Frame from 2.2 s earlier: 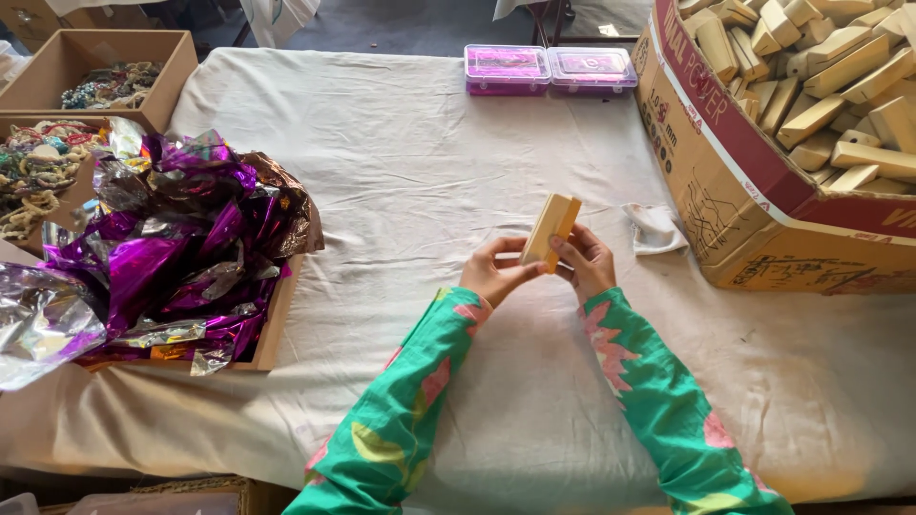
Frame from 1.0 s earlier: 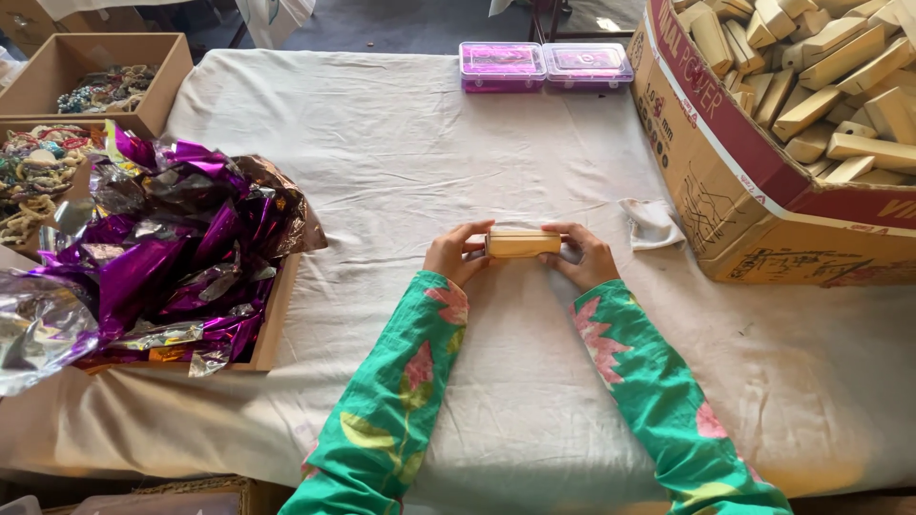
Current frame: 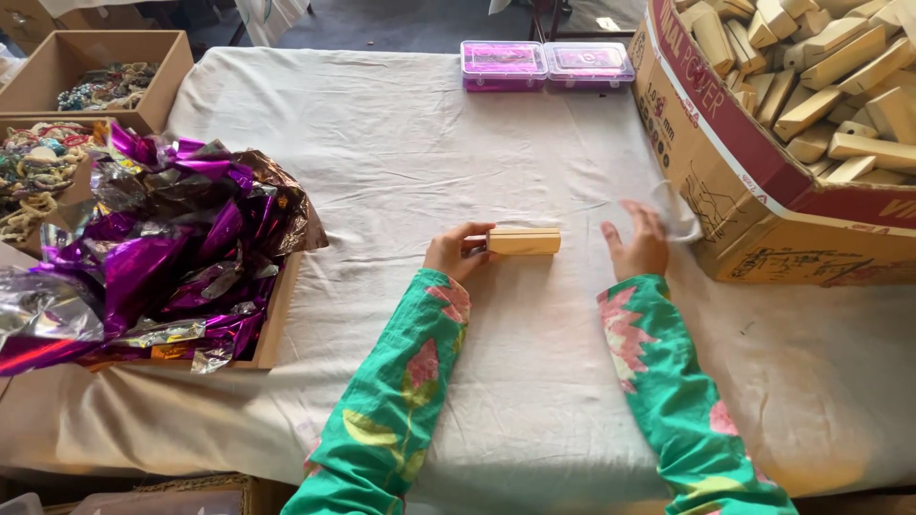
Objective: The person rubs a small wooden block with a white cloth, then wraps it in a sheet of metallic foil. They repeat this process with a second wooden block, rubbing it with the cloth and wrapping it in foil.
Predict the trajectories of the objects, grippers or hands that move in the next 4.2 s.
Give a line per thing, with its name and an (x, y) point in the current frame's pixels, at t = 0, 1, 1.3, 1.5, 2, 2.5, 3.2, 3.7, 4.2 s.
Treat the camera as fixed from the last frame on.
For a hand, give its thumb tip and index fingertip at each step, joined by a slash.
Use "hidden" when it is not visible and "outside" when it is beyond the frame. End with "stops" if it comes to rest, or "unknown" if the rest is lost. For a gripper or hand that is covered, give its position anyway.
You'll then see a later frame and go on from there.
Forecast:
small white cloth: (677, 217) (659, 228) stops
purple and silver foil sheet: (147, 265) (147, 265) (147, 265) (147, 265) (151, 306) (136, 318) (115, 310) (97, 312) (104, 320)
left hand: (493, 253)/(495, 226) (500, 255)/(487, 209) (501, 225)/(487, 191) (413, 186)/(402, 167) (285, 288)/(244, 261) (306, 298)/(240, 249) (252, 282)/(234, 268) (252, 271)/(223, 243) (282, 277)/(260, 260)
right hand: (603, 226)/(629, 198) (545, 266)/(577, 201) (546, 256)/(587, 197) (552, 247)/(602, 190) (550, 254)/(596, 198) (551, 252)/(591, 198) (553, 257)/(588, 200) (550, 256)/(582, 202) (556, 244)/(572, 212)

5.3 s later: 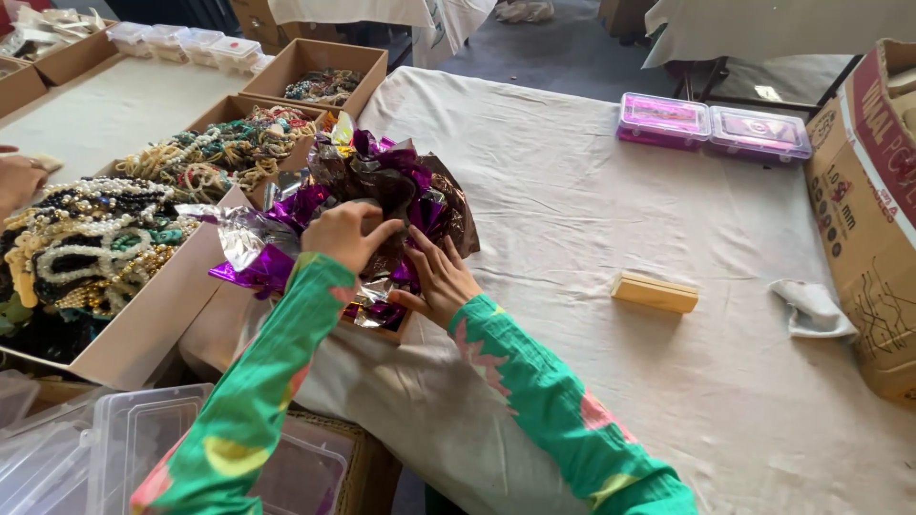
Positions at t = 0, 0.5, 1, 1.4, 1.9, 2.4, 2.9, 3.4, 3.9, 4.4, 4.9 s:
copper and silver foil sheet: (389, 183) (386, 176) (393, 193) (377, 203) (378, 185) (622, 229) (665, 267) (695, 276) (665, 231) (705, 289) (644, 204)
left hand: (399, 224)/(377, 216) (385, 197)/(374, 202) (384, 209)/(392, 216) (366, 232)/(350, 207) (343, 218)/(326, 215) (375, 226)/(341, 214) (645, 325)/(624, 308) (696, 330)/(698, 246) (633, 258)/(637, 242) (704, 326)/(731, 277) (608, 252)/(622, 214)
right hand: (392, 296)/(410, 241) (393, 295)/(395, 246) (397, 250)/(411, 246) (400, 239)/(414, 235) (418, 230)/(427, 225) (687, 255)/(683, 250) (717, 286)/(712, 275) (733, 273)/(712, 265) (720, 279)/(679, 265) (721, 292)/(728, 278) (669, 301)/(696, 267)

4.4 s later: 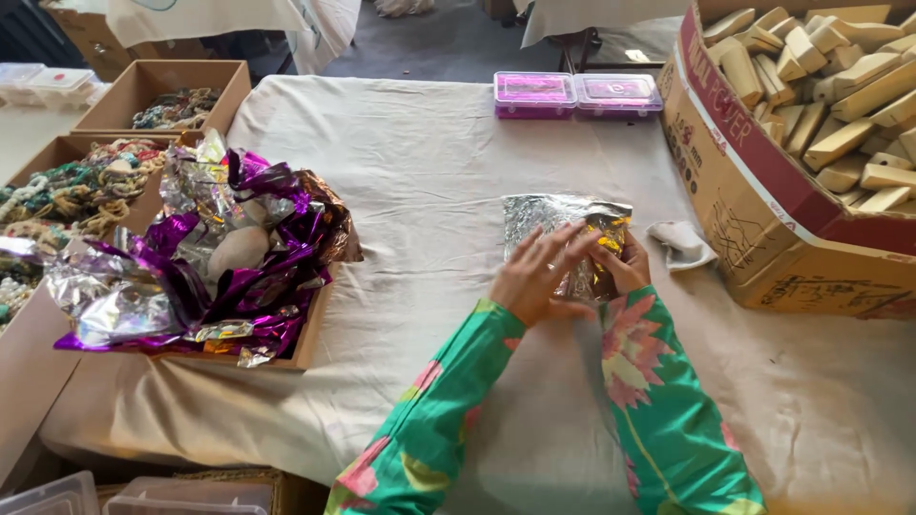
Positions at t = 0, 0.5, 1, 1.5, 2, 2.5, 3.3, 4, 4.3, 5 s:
small wooden block: hidden (540, 257) (569, 263) (568, 234) (564, 236) (553, 261) (556, 256) (550, 263) stops
copper and silver foil sheet: (565, 240) (489, 172) (501, 213) (515, 227) (528, 229) (538, 230) (538, 230) (538, 230) (538, 230) (546, 227)
left hand: (575, 274)/(582, 225) (483, 224)/(486, 186) (517, 260)/(528, 232) (565, 290)/(541, 244) (555, 295)/(515, 218) (524, 280)/(527, 241) (530, 294)/(517, 227) (526, 282)/(511, 224) (528, 272)/(512, 248) (539, 295)/(542, 253)
right hand: (594, 241)/(598, 228) (553, 258)/(570, 223) (565, 274)/(578, 244) (578, 249)/(590, 228) (570, 256)/(584, 230) (560, 280)/(562, 248) (568, 278)/(572, 244) (564, 282)/(565, 245) (563, 273)/(567, 248) (563, 267)/(563, 245)

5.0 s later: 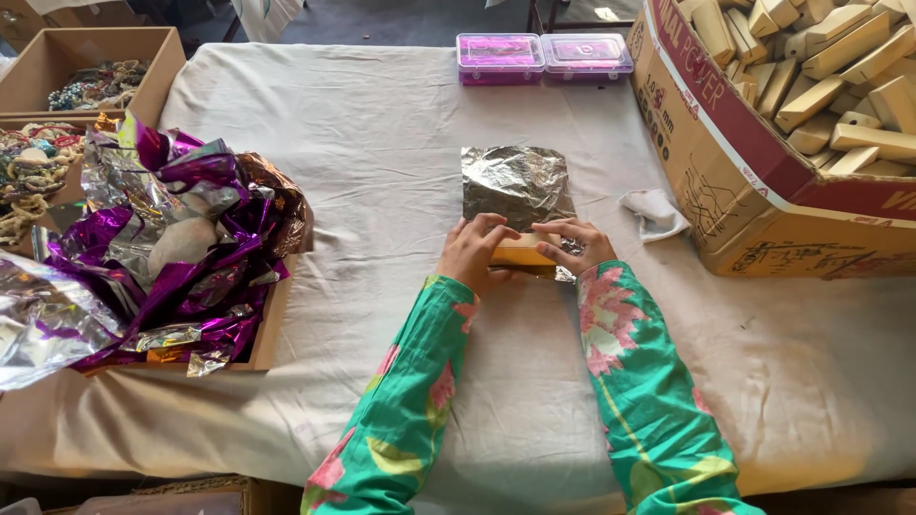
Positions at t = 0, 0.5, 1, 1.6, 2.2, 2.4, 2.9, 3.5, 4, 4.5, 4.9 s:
left hand: (514, 278)/(516, 235) (510, 258)/(501, 238) (508, 255)/(500, 236) (495, 263)/(487, 236) (528, 258)/(515, 252) (524, 273)/(527, 245) (516, 268)/(524, 243) (516, 262)/(523, 227) (520, 267)/(514, 218) (509, 260)/(491, 224) (506, 256)/(489, 231)
right hand: (538, 248)/(537, 226) (539, 270)/(537, 226) (539, 253)/(539, 231) (546, 246)/(543, 237) (545, 245)/(543, 238) (546, 244)/(544, 238) (584, 213)/(586, 215) (536, 263)/(540, 232) (537, 262)/(542, 231) (538, 257)/(546, 224) (539, 253)/(545, 229)

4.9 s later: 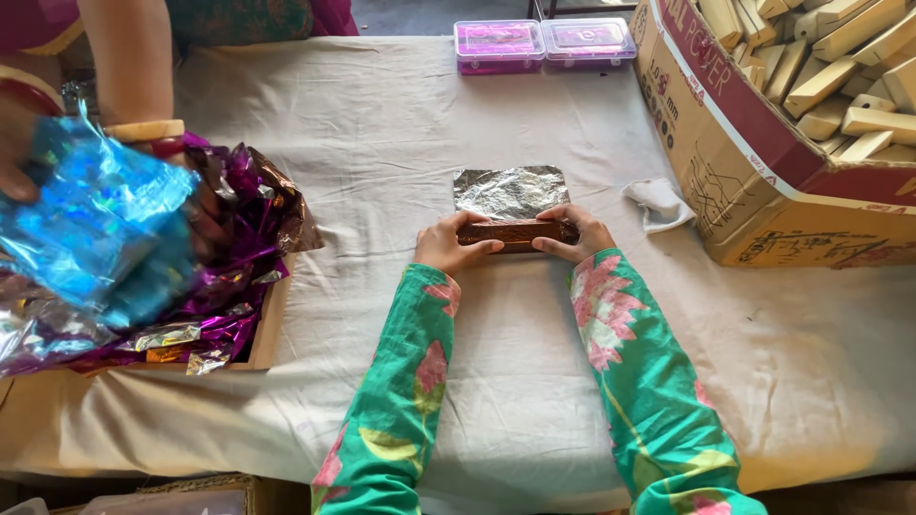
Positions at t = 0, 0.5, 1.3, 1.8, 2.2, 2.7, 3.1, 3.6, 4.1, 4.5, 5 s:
left hand: (501, 247)/(484, 222) (499, 242)/(480, 224) (513, 248)/(499, 205) (508, 261)/(504, 220) (507, 260)/(501, 218) (503, 258)/(501, 218) (505, 260)/(498, 218) (492, 255)/(472, 183) (506, 258)/(497, 223) (498, 254)/(497, 222) (500, 240)/(478, 227)
right hand: (535, 243)/(542, 219) (535, 240)/(541, 215) (533, 241)/(540, 215) (531, 242)/(537, 220) (533, 239)/(539, 220) (529, 240)/(543, 199) (526, 251)/(521, 220) (525, 257)/(520, 217) (523, 261)/(519, 220) (526, 255)/(527, 213) (533, 239)/(545, 218)

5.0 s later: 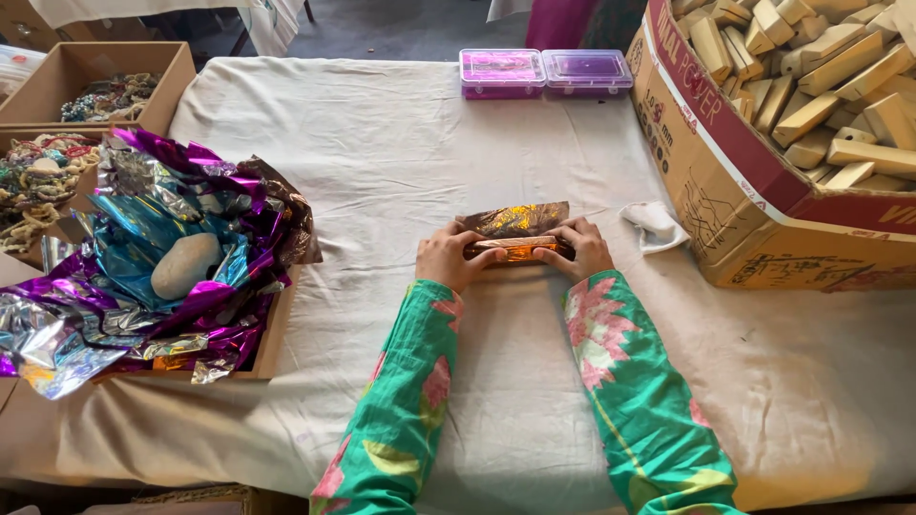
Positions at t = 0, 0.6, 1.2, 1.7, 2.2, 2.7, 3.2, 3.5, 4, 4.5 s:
copper and silver foil sheet: (514, 236) (513, 248) (514, 249) (515, 257) (523, 258) (523, 256) (529, 253) (543, 248) (538, 235) (455, 192)
left hand: (503, 255)/(482, 241) (501, 247)/(476, 251) (491, 241)/(462, 212) (494, 242)/(491, 237) (522, 273)/(516, 229) (516, 268)/(511, 244) (506, 259)/(510, 239) (526, 261)/(522, 250) (522, 254)/(530, 258) (441, 209)/(467, 191)
right hand: (535, 254)/(547, 235) (535, 245)/(550, 238) (535, 246)/(550, 236) (537, 245)/(551, 204) (538, 246)/(540, 236) (533, 276)/(534, 242) (533, 267)/(540, 238) (606, 206)/(618, 184) (630, 198)/(597, 198) (505, 257)/(515, 241)

